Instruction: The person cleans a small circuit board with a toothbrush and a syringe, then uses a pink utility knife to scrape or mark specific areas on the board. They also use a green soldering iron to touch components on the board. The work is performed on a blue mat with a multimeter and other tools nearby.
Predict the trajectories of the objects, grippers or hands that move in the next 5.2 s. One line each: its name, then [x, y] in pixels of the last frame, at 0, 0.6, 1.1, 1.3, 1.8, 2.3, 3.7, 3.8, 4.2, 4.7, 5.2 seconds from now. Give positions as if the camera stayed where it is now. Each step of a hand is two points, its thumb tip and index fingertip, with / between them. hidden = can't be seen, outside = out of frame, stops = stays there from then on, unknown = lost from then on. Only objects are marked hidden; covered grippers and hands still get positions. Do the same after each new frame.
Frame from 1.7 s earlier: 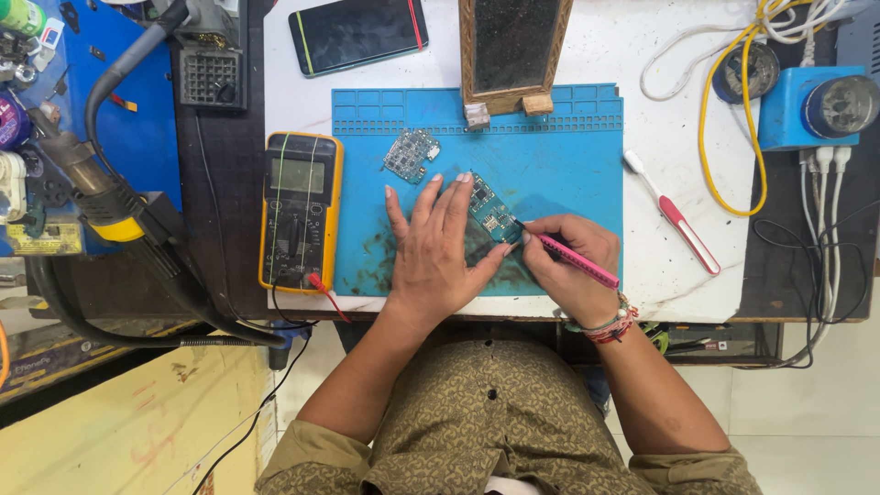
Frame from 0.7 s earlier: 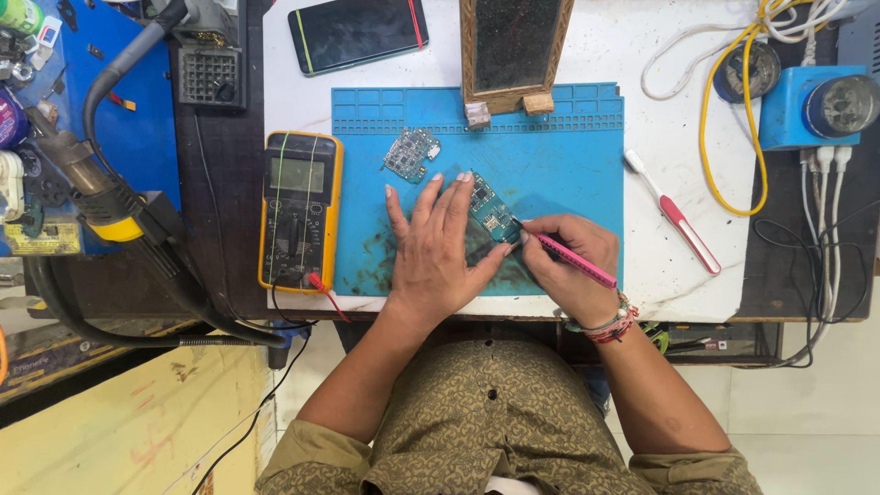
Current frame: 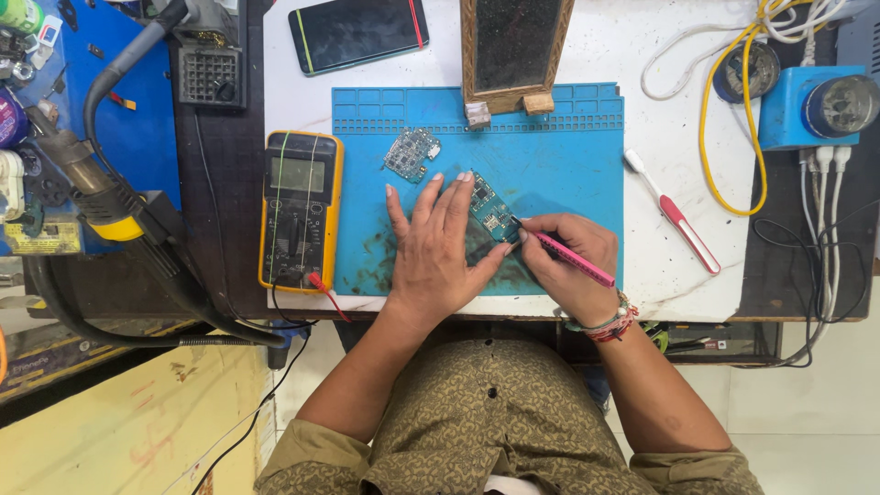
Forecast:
pink utility knife: [567, 254] [567, 255] [567, 255] [567, 255] [567, 255] [568, 255] [571, 255] [571, 258] [572, 258] [573, 257] [561, 293]
right hand: [526, 231]/[528, 221] [526, 231]/[528, 222] [527, 231]/[529, 222] [527, 230]/[529, 221] [526, 233]/[528, 222] [527, 231]/[529, 222] [531, 231]/[533, 223] [531, 232]/[533, 223] [530, 233]/[534, 225] [534, 233]/[537, 225] [533, 257]/[540, 257]

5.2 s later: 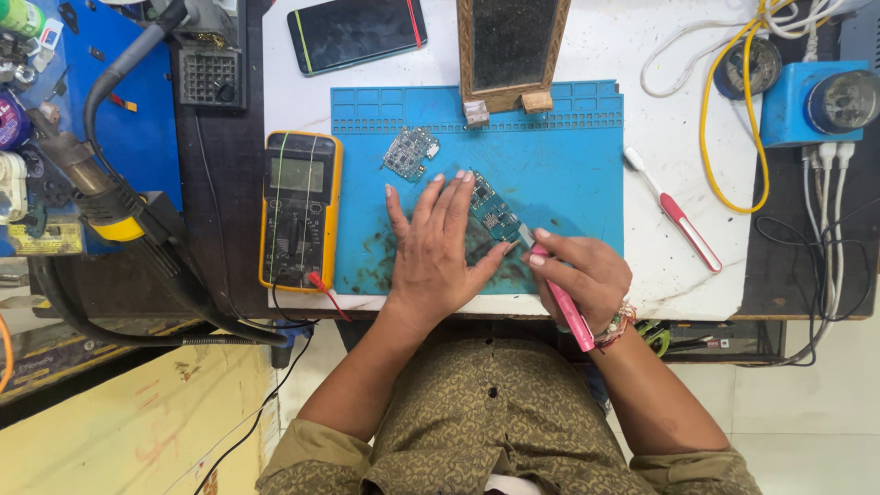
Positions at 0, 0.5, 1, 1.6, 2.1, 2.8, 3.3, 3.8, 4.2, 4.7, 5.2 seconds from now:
pink utility knife: [560, 292] [557, 295] [629, 251] [584, 215] [573, 224] [569, 230] stops
left hand: [507, 247]/[463, 176] [502, 252]/[498, 213] [501, 258]/[492, 254] [508, 247]/[480, 184] [492, 246]/[488, 198] stops
right hand: [531, 256]/[537, 256] [515, 265]/[522, 261] [567, 234]/[579, 224] [543, 259]/[602, 178] [536, 221]/[533, 207] [523, 234]/[517, 216] [520, 231]/[515, 216] [521, 233]/[517, 220] [519, 229]/[517, 216] [519, 226]/[516, 213] [522, 231]/[520, 219]

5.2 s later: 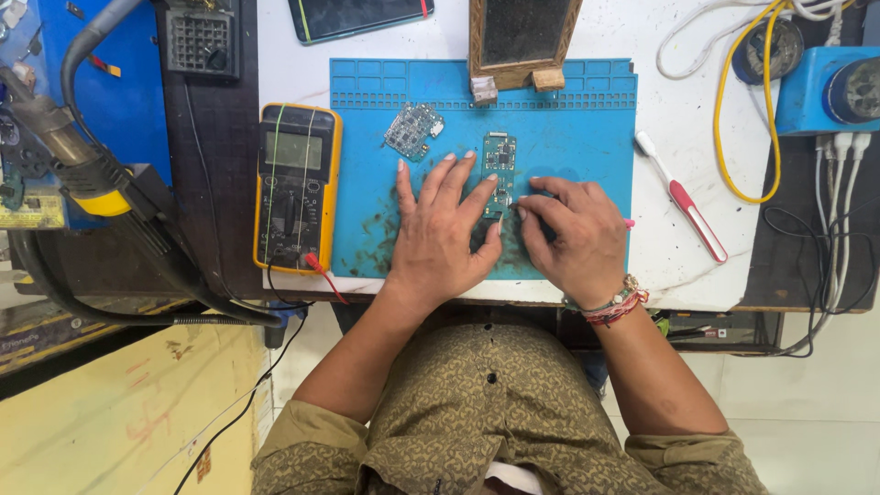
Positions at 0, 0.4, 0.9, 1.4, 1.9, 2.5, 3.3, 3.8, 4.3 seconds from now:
pink utility knife: [575, 214] [627, 369] [624, 346] [621, 325] [611, 329] [599, 194] stops
tool drawer: [685, 330] [685, 330] [664, 315] hidden hidden hidden [666, 328] stops
right hand: [528, 213]/[527, 201] [568, 347]/[601, 324] [611, 341]/[626, 328] [604, 320]/[622, 318] [577, 318]/[587, 306] [546, 288]/[549, 272] [584, 356]/[593, 352] [623, 281]/[652, 245] [634, 309]/[669, 297]

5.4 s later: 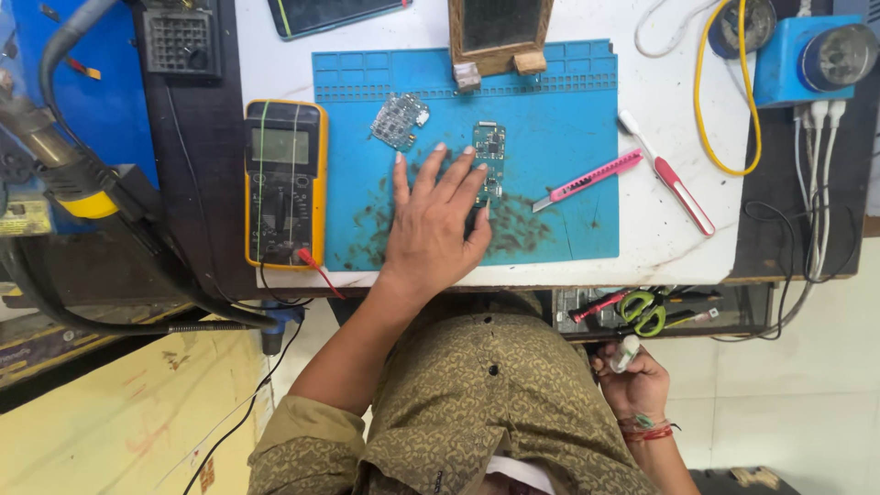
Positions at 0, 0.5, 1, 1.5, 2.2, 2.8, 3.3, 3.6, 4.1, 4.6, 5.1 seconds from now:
pink utility knife: [591, 179] [591, 179] [591, 179] [585, 180] [558, 217] [571, 262] [563, 244] [561, 243] [563, 245] [594, 214] [559, 221]
white plastic syringe: [624, 355] [608, 312] [530, 270] [453, 219] [451, 210] [456, 210] [455, 212] [455, 213] [458, 214] [382, 163] [377, 158]
tool drawer: [661, 312] [656, 291] [658, 291] hidden hidden hidden hidden hidden hidden hidden hidden
left hand: [483, 213]/[481, 167] [481, 212]/[478, 167] [521, 292]/[525, 230] [462, 211]/[462, 196] [464, 206]/[463, 192] [466, 208]/[466, 193] [465, 209]/[463, 194] [466, 209]/[464, 195] [467, 213]/[465, 195] [383, 175]/[361, 134] [402, 173]/[387, 171]
right hand: [631, 361]/[623, 341] [625, 328]/[622, 313] [557, 300]/[548, 281] [571, 199]/[546, 173] [559, 203]/[561, 190] [543, 262]/[524, 207] [520, 230]/[508, 203] [514, 228]/[504, 206] [515, 230]/[502, 209] [563, 205]/[552, 192] [593, 271]/[552, 179]

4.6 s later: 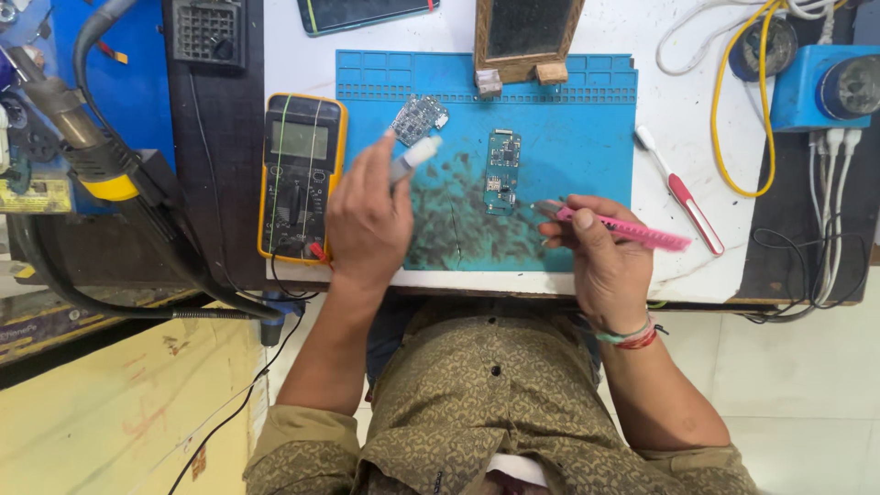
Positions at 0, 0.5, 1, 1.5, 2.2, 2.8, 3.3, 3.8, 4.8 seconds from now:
pink utility knife: [615, 226] [581, 229] [563, 223] [557, 215] [588, 211] stops
left hand: [407, 175]/[389, 133] [426, 174]/[411, 170] [501, 227]/[497, 202] [499, 226]/[497, 203] [497, 226]/[496, 204] [498, 225]/[496, 202] [496, 223]/[495, 190] [360, 35]/outside [353, 36]/[314, 16]
right hand: [584, 215]/[573, 201] [613, 281]/[575, 188] [543, 224]/[544, 203] [536, 216]/[533, 196] [525, 227]/[521, 198] [520, 227]/[516, 194] [519, 229]/[519, 198] stops

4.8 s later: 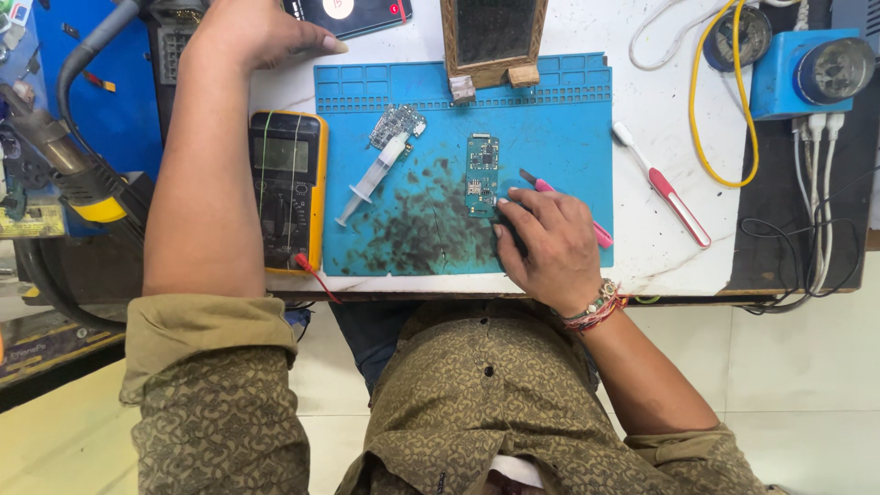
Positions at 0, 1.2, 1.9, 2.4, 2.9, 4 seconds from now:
left hand: [334, 46]/[296, 29] [354, 57]/[338, 8] [448, 203]/[452, 177] [436, 202]/[448, 178] [492, 227]/[464, 181] [477, 234]/[468, 198]
right hand: [501, 229]/[503, 202] [504, 229]/[507, 204] [691, 169]/[702, 165] [859, 92]/[865, 91] unknown

